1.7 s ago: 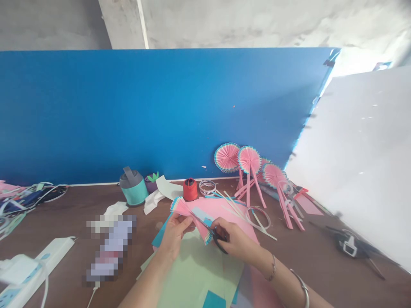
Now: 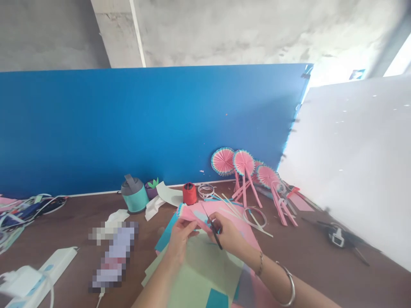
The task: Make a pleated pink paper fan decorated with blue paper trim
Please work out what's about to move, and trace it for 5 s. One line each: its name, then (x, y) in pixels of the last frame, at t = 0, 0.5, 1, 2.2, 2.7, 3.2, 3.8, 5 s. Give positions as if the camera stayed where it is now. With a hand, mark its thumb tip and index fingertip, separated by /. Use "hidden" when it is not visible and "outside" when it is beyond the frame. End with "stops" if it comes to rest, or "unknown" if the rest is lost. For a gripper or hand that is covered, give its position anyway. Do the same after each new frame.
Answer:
pleated pink paper with blue trim: (195, 219) (192, 221) (187, 221) (196, 228) (197, 230) (193, 226) (192, 223) (193, 223)
black-handled scissors: (213, 226) (211, 228) (218, 241) (215, 243) (214, 241) (216, 240) stops
left hand: (198, 221)/(195, 216) (187, 215)/(185, 217) (182, 213)/(179, 211) (192, 218)/(190, 214) (195, 221)/(193, 215) (190, 218)/(187, 215) stops
right hand: (208, 236)/(209, 226) (207, 235)/(207, 228) (213, 252)/(209, 248) (212, 261)/(211, 245) (210, 254)/(209, 242) (218, 255)/(212, 252) (212, 255)/(208, 245) (212, 251)/(211, 248)

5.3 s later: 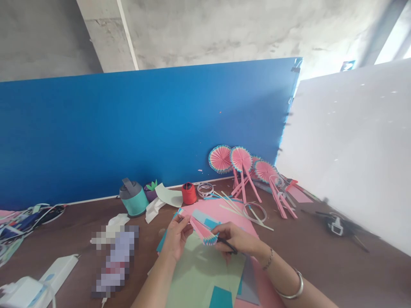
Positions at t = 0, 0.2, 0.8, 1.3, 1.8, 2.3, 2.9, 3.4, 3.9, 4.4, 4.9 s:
pleated pink paper with blue trim: (196, 224) (195, 223) (198, 226) (201, 230) (199, 230) (199, 230) (199, 230) (199, 232) (199, 232) stops
black-handled scissors: (220, 240) (219, 238) (219, 239) (218, 239) (213, 238) stops
right hand: (213, 249)/(210, 244) (213, 249)/(208, 244) (215, 251)/(210, 244) (223, 248)/(209, 246) (218, 246)/(210, 248) stops

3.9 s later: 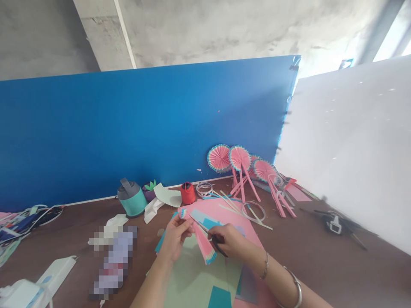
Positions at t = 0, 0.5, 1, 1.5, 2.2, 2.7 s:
pleated pink paper with blue trim: (198, 232) (199, 234) (200, 235) (200, 235) (202, 237) (205, 241)

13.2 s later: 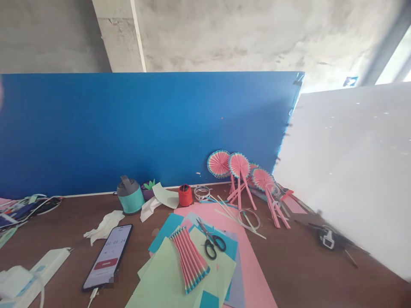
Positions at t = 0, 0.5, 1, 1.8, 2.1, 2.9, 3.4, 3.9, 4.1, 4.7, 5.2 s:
pleated pink paper with blue trim: (189, 258) (186, 253) (190, 232) (181, 226) (181, 230) (180, 225) (182, 221) (186, 250) (186, 253) (179, 254) (179, 259)

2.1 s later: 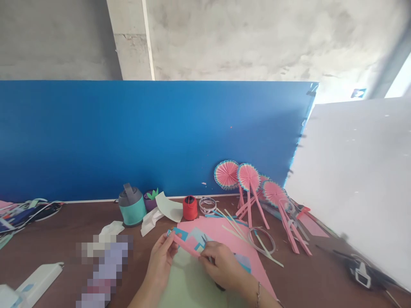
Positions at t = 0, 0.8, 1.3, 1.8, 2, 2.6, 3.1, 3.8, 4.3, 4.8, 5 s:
pleated pink paper with blue trim: (186, 246) (185, 241) (187, 236) (191, 273) (191, 276) (183, 277) (183, 283) (184, 285) stops
left hand: (177, 233)/(174, 234) (169, 228)/(168, 232) (184, 237)/(186, 235) (196, 250)/(199, 255) (200, 257)/(200, 262) (199, 259)/(199, 264) (200, 254)/(202, 258) (200, 248)/(201, 258) stops
right hand: (204, 258)/(203, 271) (206, 250)/(207, 261) (206, 248)/(205, 258) (203, 244)/(200, 232) (205, 242)/(202, 230) (206, 252)/(201, 245) (206, 252)/(200, 246) (205, 251)/(201, 248) (206, 249)/(203, 251) (205, 251)/(200, 253) (205, 251)/(200, 255)

